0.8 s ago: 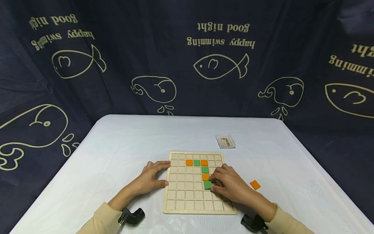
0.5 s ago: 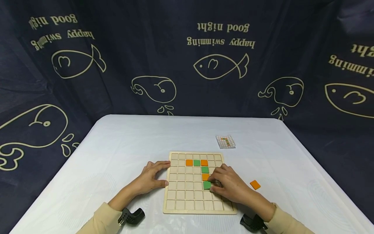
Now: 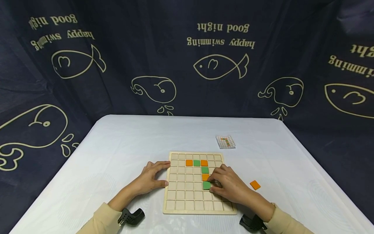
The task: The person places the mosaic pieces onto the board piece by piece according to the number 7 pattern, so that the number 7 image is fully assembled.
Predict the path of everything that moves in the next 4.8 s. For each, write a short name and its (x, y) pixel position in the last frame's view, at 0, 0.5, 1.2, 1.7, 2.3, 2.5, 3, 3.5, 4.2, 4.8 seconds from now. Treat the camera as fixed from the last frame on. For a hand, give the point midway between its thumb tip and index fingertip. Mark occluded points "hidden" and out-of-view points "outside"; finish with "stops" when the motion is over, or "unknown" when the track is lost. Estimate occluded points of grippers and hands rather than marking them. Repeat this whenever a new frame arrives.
right hand: (209, 188) (209, 188) (223, 181) (232, 180) (243, 181) (245, 182) (250, 184) (253, 187) (258, 189) (259, 188)

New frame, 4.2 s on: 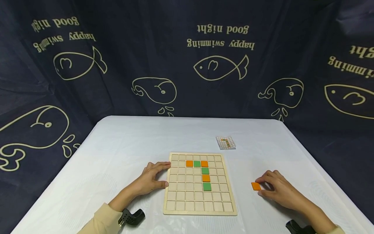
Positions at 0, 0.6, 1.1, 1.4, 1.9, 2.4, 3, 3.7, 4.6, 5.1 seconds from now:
orange square mosaic tile: (256, 186) (256, 186) (249, 185) (241, 185) (233, 186) (224, 187) (216, 191) (211, 194) (208, 195) (208, 195)
right hand: (258, 189) (259, 189) (253, 188) (245, 189) (237, 188) (227, 190) (219, 195) (214, 197) (210, 198) (210, 198)

